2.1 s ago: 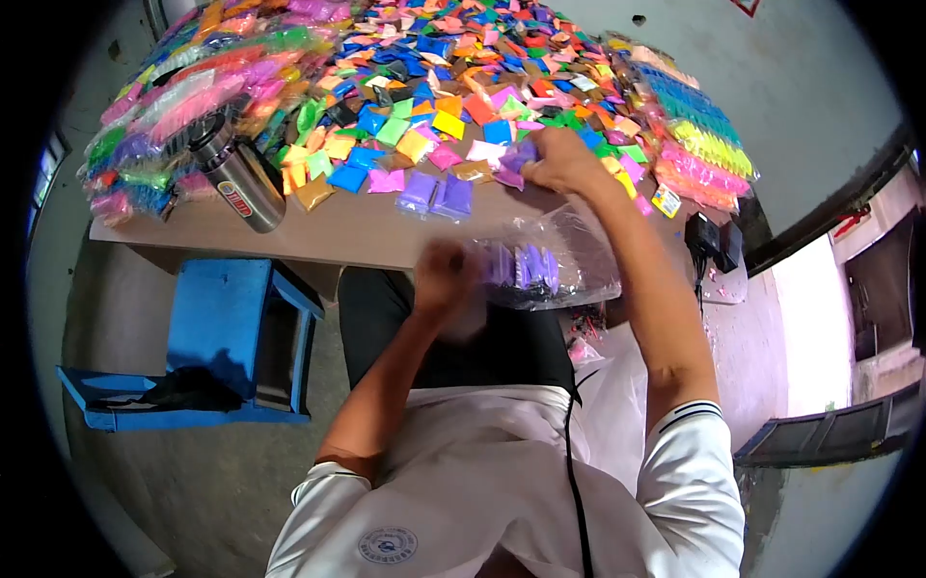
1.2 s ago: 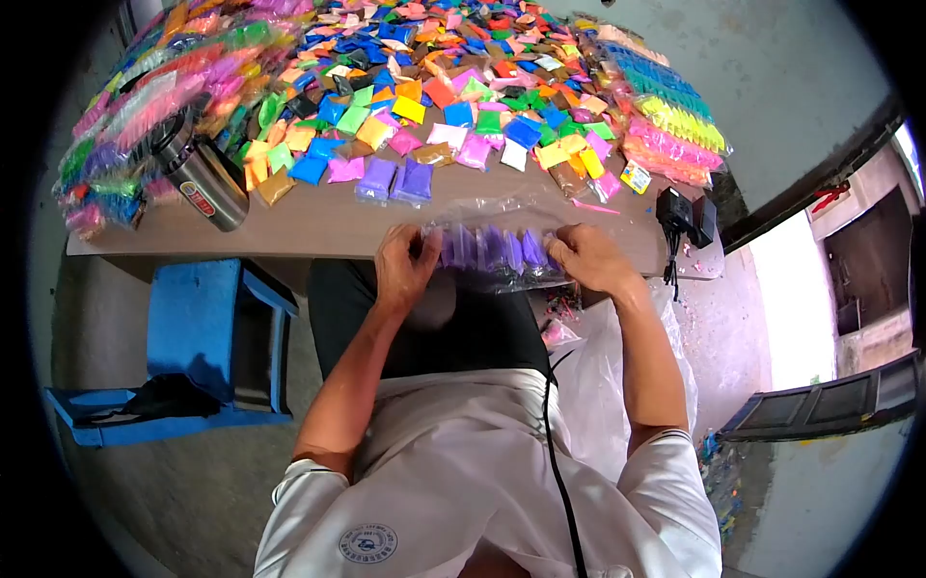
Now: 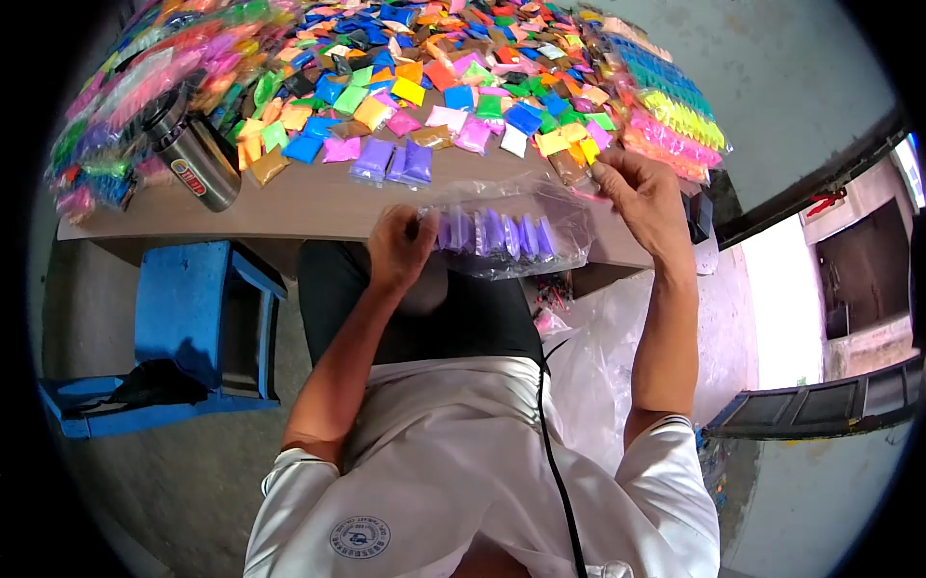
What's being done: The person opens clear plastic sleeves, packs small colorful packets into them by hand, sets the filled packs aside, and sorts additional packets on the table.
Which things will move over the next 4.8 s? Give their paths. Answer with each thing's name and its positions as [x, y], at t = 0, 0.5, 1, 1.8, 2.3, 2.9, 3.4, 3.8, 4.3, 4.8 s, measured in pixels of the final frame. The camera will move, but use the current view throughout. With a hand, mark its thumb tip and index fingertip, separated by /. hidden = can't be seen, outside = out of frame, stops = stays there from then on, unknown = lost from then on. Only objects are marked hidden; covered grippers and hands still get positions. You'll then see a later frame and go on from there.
clear plastic sleeve of purple packets: [506, 230] [505, 222] [505, 200] [484, 204] [508, 199] stops
small purple packet: [544, 237] [548, 227] [547, 197] hidden hidden hidden hidden hidden hidden hidden
pair of purple packets: [411, 165] [411, 165] [411, 165] [400, 166] [392, 168] [582, 166] [568, 187] [569, 182] [562, 182] [562, 194]
left hand: [436, 216]/[415, 233] [435, 197]/[414, 219] [437, 191]/[417, 208] [436, 197]/[420, 214] [437, 197]/[428, 211] [435, 202]/[419, 217] stops
right hand: [585, 172]/[593, 175] [571, 179]/[572, 178] [540, 131]/[544, 110] [419, 160]/[420, 147] [403, 173]/[411, 159] [587, 171]/[587, 161] [566, 195]/[584, 181] [564, 190]/[581, 186] [566, 180]/[584, 175] [566, 194]/[585, 190]

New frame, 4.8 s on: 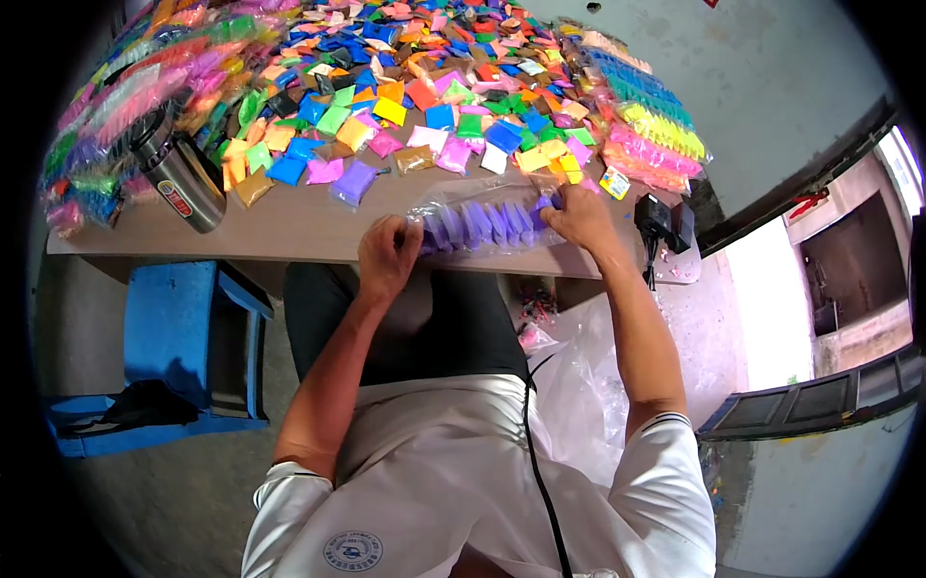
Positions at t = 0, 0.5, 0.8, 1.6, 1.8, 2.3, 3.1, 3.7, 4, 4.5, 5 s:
clear plastic sleeve of purple packets: [483, 221] [487, 224] [485, 223] [491, 218] [488, 220] [475, 233] [490, 224] [489, 224] [525, 219] [494, 222] [484, 226]
small purple packet: [353, 182] [353, 182] [353, 182] [353, 182] [341, 187] [455, 157] [559, 214] [557, 219] [556, 218] [560, 219] hidden
small purple packet: hidden hidden hidden hidden hidden [352, 187] [352, 187] [352, 187] [352, 187] [430, 200] [524, 220]
right hand: [546, 212]/[564, 207] [547, 208]/[558, 221] [542, 213]/[556, 224] [361, 188]/[368, 171] [345, 196]/[352, 179] [457, 156]/[464, 147] [561, 208]/[571, 210] [575, 191]/[586, 210] [414, 198]/[421, 190] [341, 197]/[343, 189] [537, 215]/[525, 225]

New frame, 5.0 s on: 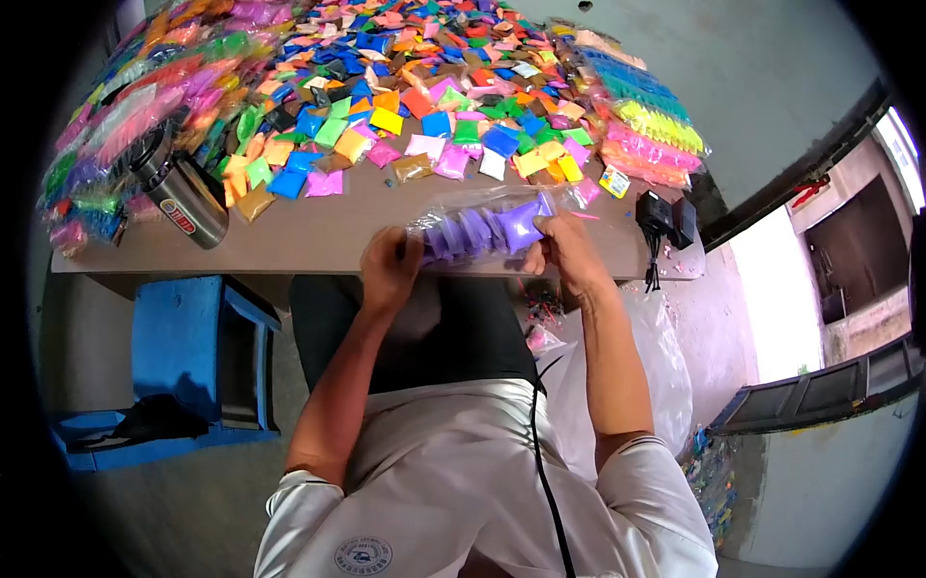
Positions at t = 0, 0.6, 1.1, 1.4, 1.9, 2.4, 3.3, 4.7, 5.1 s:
clear plastic sleeve of purple packets: [485, 231] [479, 230] [479, 231] [481, 233] [482, 232] [485, 230] [472, 222] [465, 217] [461, 213]
small purple packet: [524, 224] [507, 215] [497, 221] [493, 227] hidden hidden hidden hidden hidden
left hand: [416, 236]/[406, 248] [415, 239]/[404, 247] [416, 238]/[404, 250] [418, 234]/[401, 249] [415, 236]/[400, 250] [414, 234]/[398, 249] [397, 207]/[396, 241] [433, 205]/[418, 205] [434, 209]/[420, 208]
right hand: [536, 218]/[525, 228] [512, 215]/[521, 223] [499, 212]/[516, 209] [494, 221]/[506, 217] [489, 227]/[500, 219] [490, 220]/[497, 214] [540, 229]/[539, 212] [469, 226]/[466, 203] [442, 214]/[442, 205]

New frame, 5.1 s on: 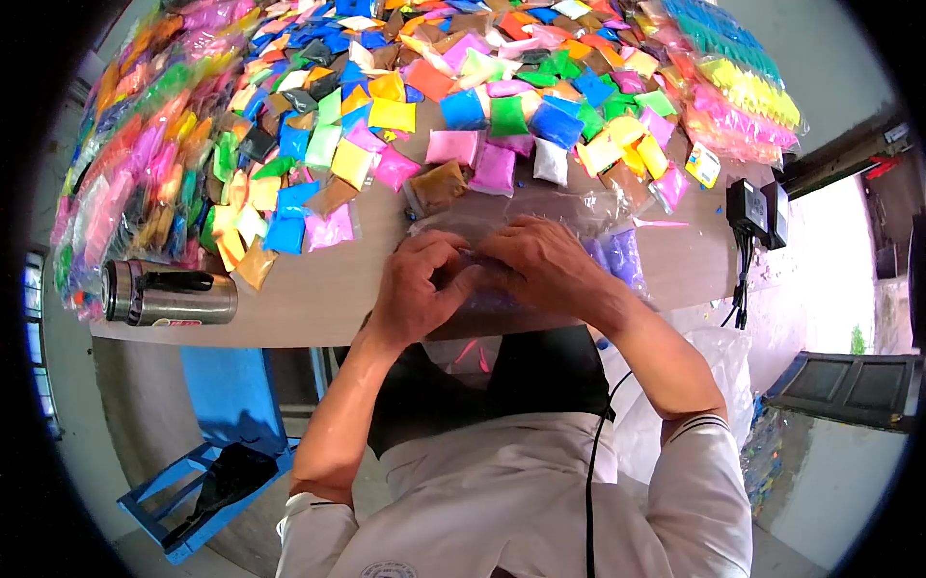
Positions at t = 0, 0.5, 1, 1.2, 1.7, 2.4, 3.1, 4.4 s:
clear plastic sleeve of purple packets: [514, 272] [549, 270] [539, 273] [528, 277] [510, 282] [528, 279] [543, 278] [533, 281]
left hand: [476, 272]/[456, 269] [480, 267]/[458, 274] [477, 265]/[459, 273] [477, 264]/[459, 270] [459, 244]/[450, 269] [474, 253]/[456, 270] [472, 250]/[447, 277] [528, 268]/[508, 282]
right hand: [488, 277]/[486, 259] [621, 226]/[620, 199] [578, 268]/[585, 241] [544, 263]/[547, 224] [499, 282]/[514, 260] [492, 277]/[497, 262] [573, 267]/[580, 255] [521, 210]/[525, 204]

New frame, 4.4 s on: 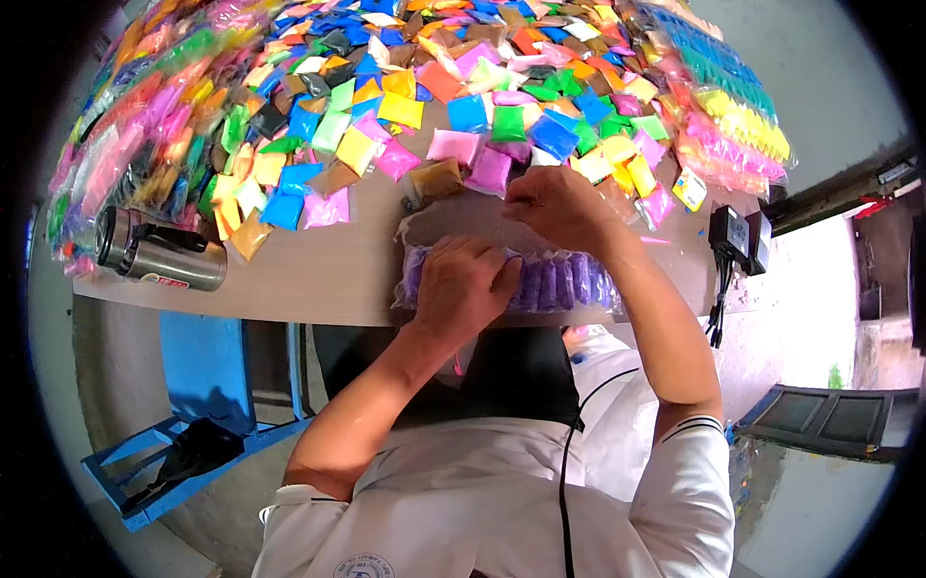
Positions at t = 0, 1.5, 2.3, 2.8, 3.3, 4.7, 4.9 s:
clear plastic sleeve of purple packets: [518, 276] [508, 292] [527, 289] [515, 287] [506, 285] stops
left hand: [514, 263]/[494, 274] [415, 270]/[400, 290] [479, 318]/[464, 325] stops
right hand: [513, 209]/[517, 205] [526, 298]/[513, 283] [546, 313]/[555, 301] [630, 239]/[612, 278] [614, 217]/[602, 251] [522, 318]/[520, 281] [512, 313]/[512, 280]

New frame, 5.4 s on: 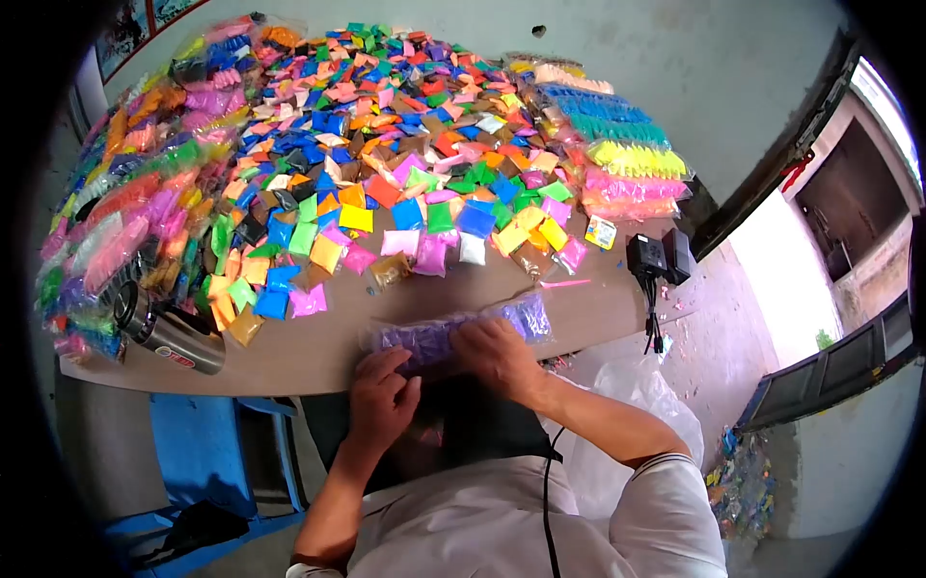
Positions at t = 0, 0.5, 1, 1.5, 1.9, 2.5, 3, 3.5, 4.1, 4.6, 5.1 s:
clear plastic sleeve of purple packets: [456, 334] [499, 317] [520, 290] [526, 130] [591, 51] [579, 61] [566, 86] [551, 59] stops
left hand: [415, 382]/[403, 389] [363, 318]/[355, 335] [389, 317]/[380, 320] [379, 349]/[375, 345] [396, 326]/[387, 326] [396, 330]/[387, 332] [402, 313]/[396, 306] [402, 312]/[393, 309] [398, 325]/[394, 315] [386, 356]/[379, 354] [384, 349]/[376, 343]
right hand: [472, 363]/[456, 333] [503, 343]/[493, 321] [527, 289]/[531, 289] [550, 148]/[541, 155] [610, 53]/[602, 53] [594, 61]/[592, 61] [579, 90]/[580, 94] [568, 56]/[566, 48] [550, 60]/[553, 60] [591, 53]/[586, 63] [587, 26]/[580, 34]

